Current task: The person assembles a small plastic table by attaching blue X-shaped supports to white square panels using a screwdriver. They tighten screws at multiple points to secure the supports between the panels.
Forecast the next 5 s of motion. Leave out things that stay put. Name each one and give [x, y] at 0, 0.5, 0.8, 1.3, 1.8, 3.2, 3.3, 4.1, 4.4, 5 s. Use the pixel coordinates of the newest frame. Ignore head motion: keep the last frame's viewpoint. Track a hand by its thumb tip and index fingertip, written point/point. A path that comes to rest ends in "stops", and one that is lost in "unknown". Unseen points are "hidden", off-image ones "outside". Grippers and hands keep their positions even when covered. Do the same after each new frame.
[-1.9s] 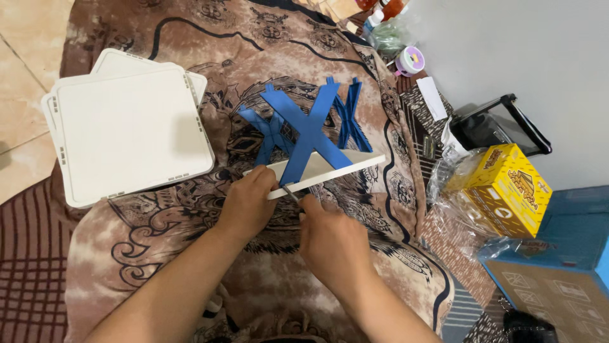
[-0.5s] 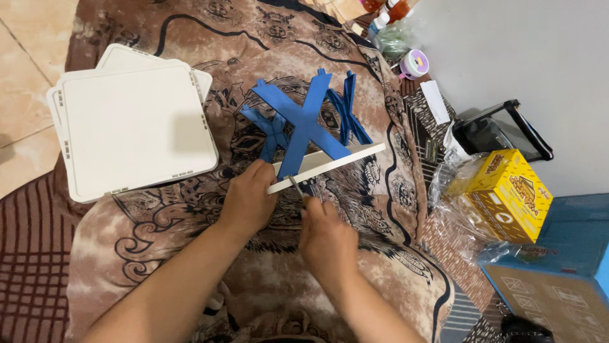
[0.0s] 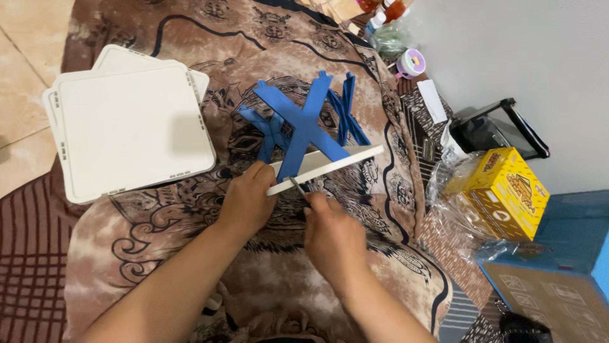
white panel with blue X-shaped supports: [308, 143] [309, 144] [309, 143] [303, 139] [308, 141] [309, 155] [313, 165] [311, 159] stops
screwdriver: [304, 193] [302, 195] [299, 195] [293, 193] [293, 193] [349, 198] [352, 204] [345, 207] stops
left hand: [274, 188]/[270, 184] [273, 188]/[270, 185] [273, 186]/[269, 183] [273, 183]/[267, 182] [273, 186]/[268, 184] [259, 196]/[290, 160] [254, 198]/[291, 164] [280, 207]/[300, 164] stops
right hand: [310, 212]/[311, 202] [309, 211]/[311, 204] [302, 213]/[303, 199] [296, 209]/[298, 196] [301, 208]/[299, 202] [355, 212]/[358, 201] [357, 219]/[361, 208] [351, 221]/[354, 214] [350, 219]/[351, 211] [351, 215]/[352, 210]

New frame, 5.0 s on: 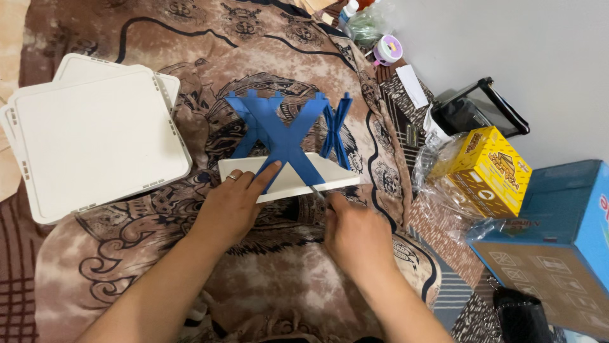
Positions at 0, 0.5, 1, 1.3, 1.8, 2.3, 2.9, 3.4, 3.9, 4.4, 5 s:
screwdriver: [324, 201] [322, 199] [321, 196] [323, 194] [322, 198] [328, 196] [324, 196] [323, 194] [334, 192] stops
left hand: [260, 207]/[275, 161] [253, 198]/[283, 172] [254, 195]/[284, 182] [247, 196]/[284, 182] [245, 198]/[282, 183] [247, 197]/[283, 183] stops
right hand: [331, 212]/[333, 207] [329, 217]/[332, 207] [327, 210]/[326, 205] [328, 209]/[331, 203] [328, 214]/[331, 209] [335, 207]/[337, 201] [328, 210]/[332, 210] [324, 208]/[327, 201] [339, 203]/[344, 199] [340, 200]/[343, 195] [341, 204]/[344, 203]

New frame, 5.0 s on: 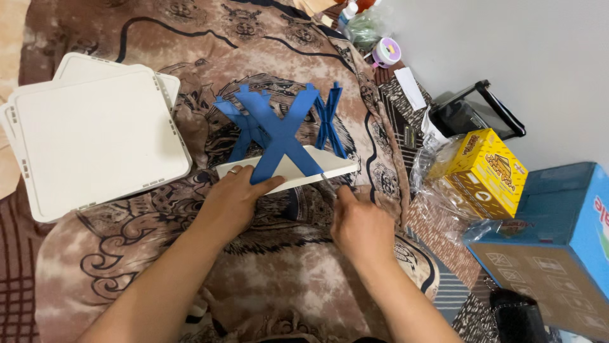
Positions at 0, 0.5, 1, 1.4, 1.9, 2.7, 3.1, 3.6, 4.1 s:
right hand: [341, 204]/[344, 203] [342, 201]/[345, 195] [338, 198]/[339, 193] [339, 194]/[340, 192] [334, 203]/[339, 202] [333, 195]/[337, 190] [334, 196]/[338, 193] [335, 198]/[340, 195] [337, 196]/[337, 187]

